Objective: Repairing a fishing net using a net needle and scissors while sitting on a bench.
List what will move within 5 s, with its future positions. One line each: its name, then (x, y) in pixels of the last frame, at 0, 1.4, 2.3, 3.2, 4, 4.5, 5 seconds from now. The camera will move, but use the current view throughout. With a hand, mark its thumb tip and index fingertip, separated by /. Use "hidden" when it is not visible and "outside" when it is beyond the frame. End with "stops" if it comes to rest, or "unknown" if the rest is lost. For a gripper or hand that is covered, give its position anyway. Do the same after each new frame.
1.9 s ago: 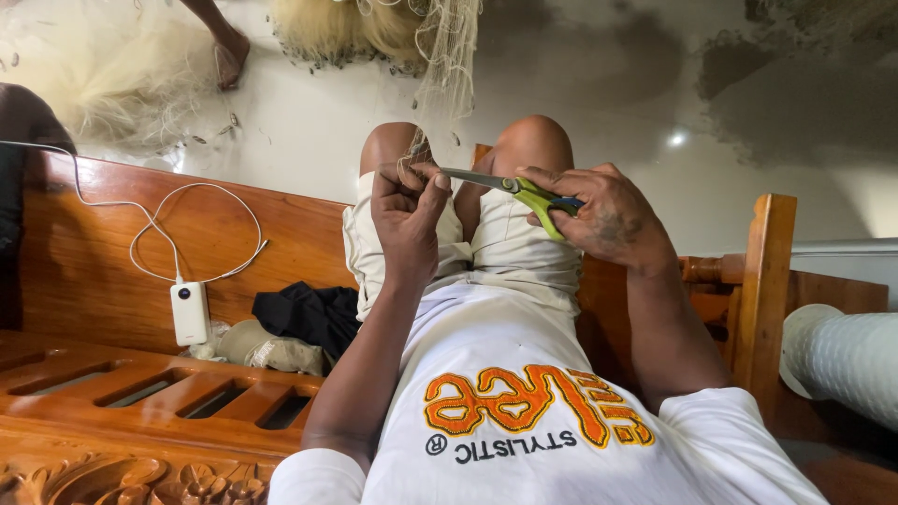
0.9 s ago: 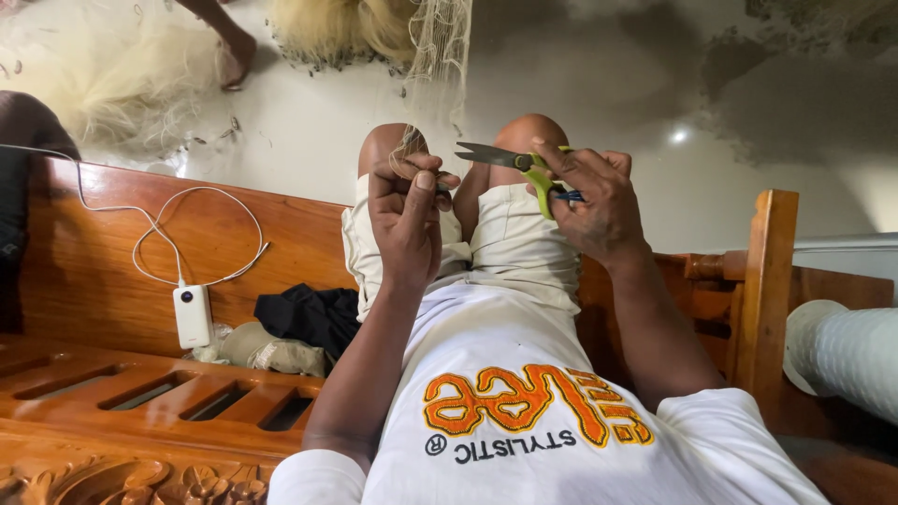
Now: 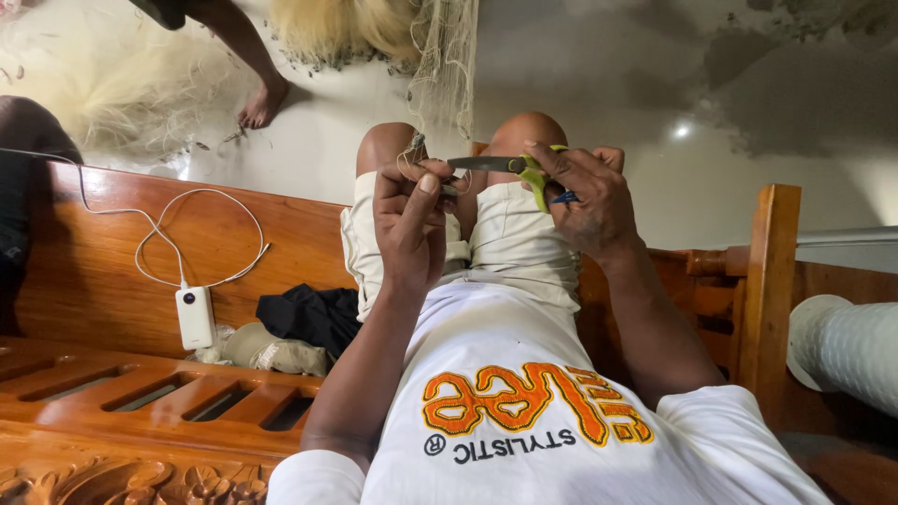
green-handled scissors: (521, 167) (523, 168) (527, 166) (563, 210) (575, 217) stops
blue net needle: (565, 198) (565, 204) (569, 207) (623, 235) (643, 253) (653, 257) (650, 256)
fishing net with sinkers: (442, 80) (450, 78) (460, 77) (443, 80) (477, 79) (474, 77) (487, 79)
left hand: (429, 178)/(421, 176) (435, 177)/(423, 170) (442, 174)/(429, 169) (433, 177)/(421, 169) (477, 204)/(456, 192) (480, 206)/(458, 196) (486, 204)/(463, 194)
right hand: (546, 181)/(527, 146) (550, 181)/(527, 142) (553, 178)/(537, 142) (587, 233)/(569, 182) (603, 243)/(581, 192) (612, 249)/(591, 190) (609, 243)/(588, 186)

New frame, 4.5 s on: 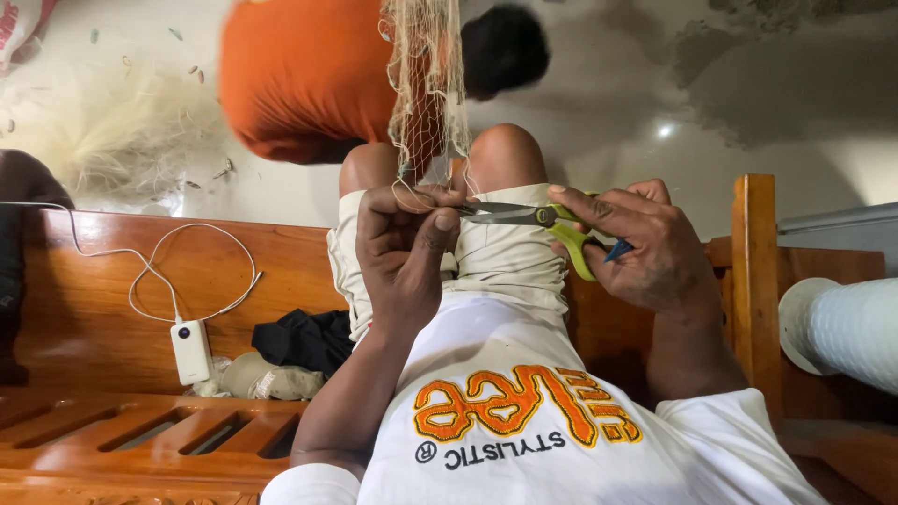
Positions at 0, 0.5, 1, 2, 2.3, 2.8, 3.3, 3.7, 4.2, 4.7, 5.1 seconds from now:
green-handled scissors: (549, 217) (547, 218) (550, 211) (552, 211) (552, 212) (553, 209) (563, 192) (517, 206) (504, 200) (504, 201) (509, 188)
blue net needle: (617, 250) (615, 248) (618, 242) (613, 241) (616, 241) (619, 238) (604, 229) (559, 234) (548, 232) stops
fishing net with sinkers: (427, 94) (438, 95) (457, 90) (466, 82) (455, 82) (459, 80) (456, 62) (391, 56) (399, 65) (388, 69) (387, 78)
left hand: (445, 213)/(423, 205) (450, 211)/(428, 203) (445, 209)/(426, 204) (457, 195)/(438, 190) (457, 198)/(436, 195) (464, 197)/(445, 194) (419, 171)/(436, 157) (357, 139)/(353, 149) (409, 152)/(388, 167) (420, 159)/(386, 176) (429, 173)/(390, 189)
right hand: (580, 245)/(551, 191) (578, 240)/(549, 187) (576, 232)/(551, 185) (578, 237)/(552, 185) (583, 237)/(554, 185) (580, 234)/(553, 188) (539, 226)/(553, 174) (507, 235)/(512, 190) (503, 233)/(507, 190) (498, 233)/(505, 188) (501, 216)/(513, 170)

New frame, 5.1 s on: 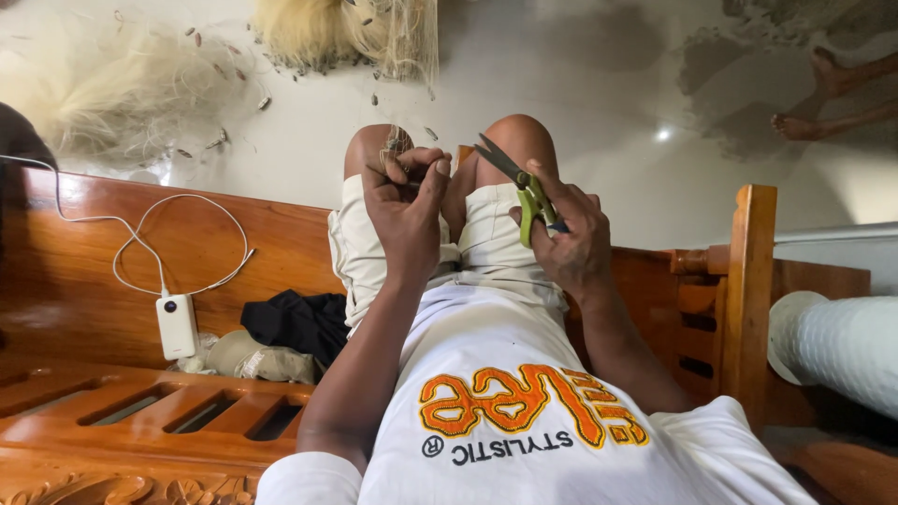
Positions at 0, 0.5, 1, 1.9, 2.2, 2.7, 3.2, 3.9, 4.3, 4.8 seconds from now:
green-handled scissors: (525, 184) (527, 186) (534, 184) (539, 185) (537, 186) (549, 186) (530, 186) (515, 173) (525, 176) (530, 181)
blue net needle: (557, 226) (560, 228) (567, 226) (573, 228) (571, 229) (581, 227) (563, 229) (546, 217) (556, 219) (561, 222)
fishing net with sinkers: (410, 59) (435, 65) (450, 65) (456, 62) (457, 62) (439, 57) (426, 55) (451, 60) (463, 60) (454, 62)
left hand: (445, 163)/(403, 177) (467, 171)/(427, 183) (470, 164)/(440, 180) (471, 164)/(440, 183) (472, 169)/(444, 186) (446, 163)/(421, 178) (417, 152)/(402, 167) (442, 140)/(426, 166) (456, 145)/(434, 171) (459, 145)/(438, 172)
right hand: (513, 212)/(531, 166) (518, 208)/(535, 166) (527, 200)/(542, 164) (528, 206)/(545, 163) (530, 203)/(543, 165) (539, 206)/(552, 162) (520, 209)/(535, 165) (504, 191)/(526, 150) (512, 193)/(534, 152) (514, 200)/(534, 159)

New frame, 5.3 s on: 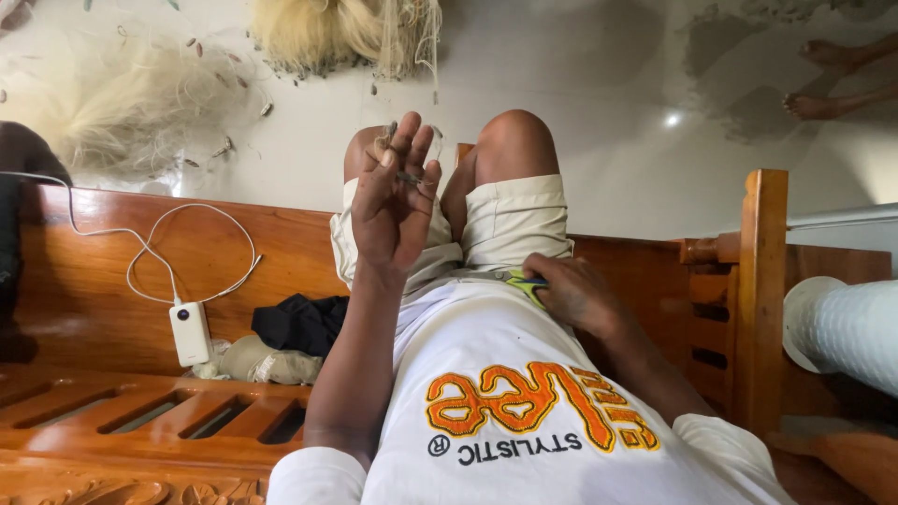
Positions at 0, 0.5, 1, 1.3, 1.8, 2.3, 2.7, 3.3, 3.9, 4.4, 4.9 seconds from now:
blue net needle: (539, 282) (548, 223) (570, 81) (569, 77) (592, 78) (668, 63) (690, 111) (664, 137) (535, 173) (556, 171) (546, 172)
fishing net with sinkers: (410, 56) (403, 51) (465, 50) (477, 58) (433, 50) (466, 57) (395, 60) (420, 54) (418, 41) (378, 20) (389, 31)
left hand: (393, 157)/(392, 159) (387, 144)/(389, 143) (511, 235)/(463, 175) (511, 190)/(467, 176) (496, 199)/(440, 168) (491, 182)/(443, 176) (462, 178)/(413, 176) (471, 181)/(422, 166) (458, 181)/(422, 167) (364, 150)/(325, 154) (406, 119)/(366, 145)
right hand: (541, 290)/(530, 274) (598, 181)/(569, 204) (598, 61)/(546, 94) (606, 35)/(557, 59) (621, 44)/(571, 70) (719, 24)/(668, 39) (720, 84)/(686, 102) (691, 111)/(662, 118) (480, 173)/(483, 170) (501, 174)/(501, 169) (493, 176)/(493, 173)

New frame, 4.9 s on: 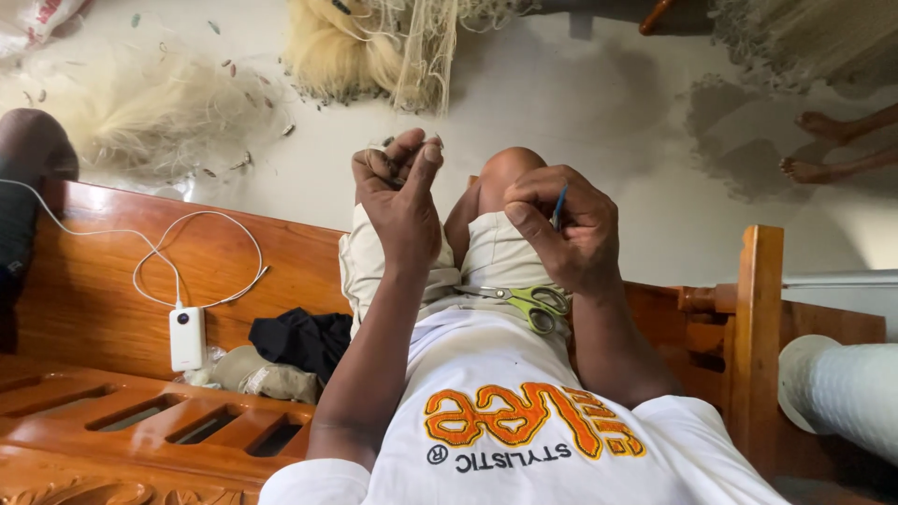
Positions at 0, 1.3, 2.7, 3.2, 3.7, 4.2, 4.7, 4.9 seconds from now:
blue net needle: (560, 205) (543, 180) (509, 199) (473, 219) (491, 208) (506, 198) (590, 264) (568, 207)
fishing net with sinkers: (425, 70) (461, 80) (468, 89) (477, 86) (465, 85) (466, 84) (482, 87) (471, 89)
left hand: (433, 148)/(392, 168) (462, 194)/(425, 206) (474, 208)/(433, 222) (493, 214)/(448, 219) (483, 186)/(441, 197) (474, 189)/(434, 194) (485, 191)/(448, 203) (478, 185)/(445, 198)
right hand: (510, 205)/(511, 203) (497, 190)/(491, 194) (502, 185)/(507, 190) (488, 208)/(466, 199) (477, 354)/(466, 367) (516, 205)/(506, 192) (542, 225)/(534, 211) (544, 210)/(551, 190)

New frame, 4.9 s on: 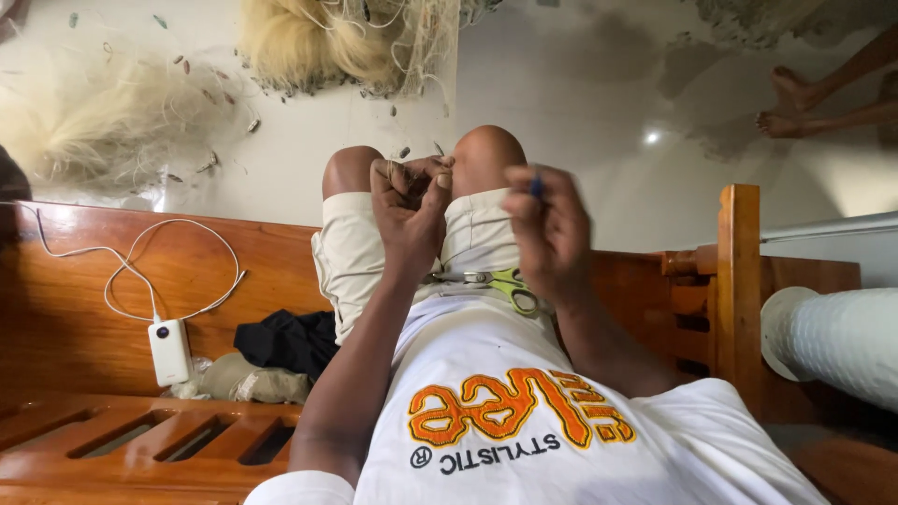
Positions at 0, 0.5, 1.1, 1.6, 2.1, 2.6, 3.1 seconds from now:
blue net needle: (536, 189) (496, 221) (507, 243) (461, 294) (442, 297) (454, 231) (466, 163)
fishing net with sinkers: (425, 70) (435, 69) (407, 66) (388, 62) (405, 61) stops
left hand: (442, 173)/(410, 189) (455, 180)/(417, 188) (415, 185)/(381, 191) (435, 186)/(380, 179) (438, 172)/(390, 193) (401, 161)/(383, 182) (400, 171)/(377, 188)
right hand: (511, 195)/(516, 173) (475, 214)/(472, 234) (477, 230)/(478, 250) (423, 296)/(425, 289) (410, 307)/(407, 280) (420, 203)/(427, 205) (467, 156)/(452, 153)

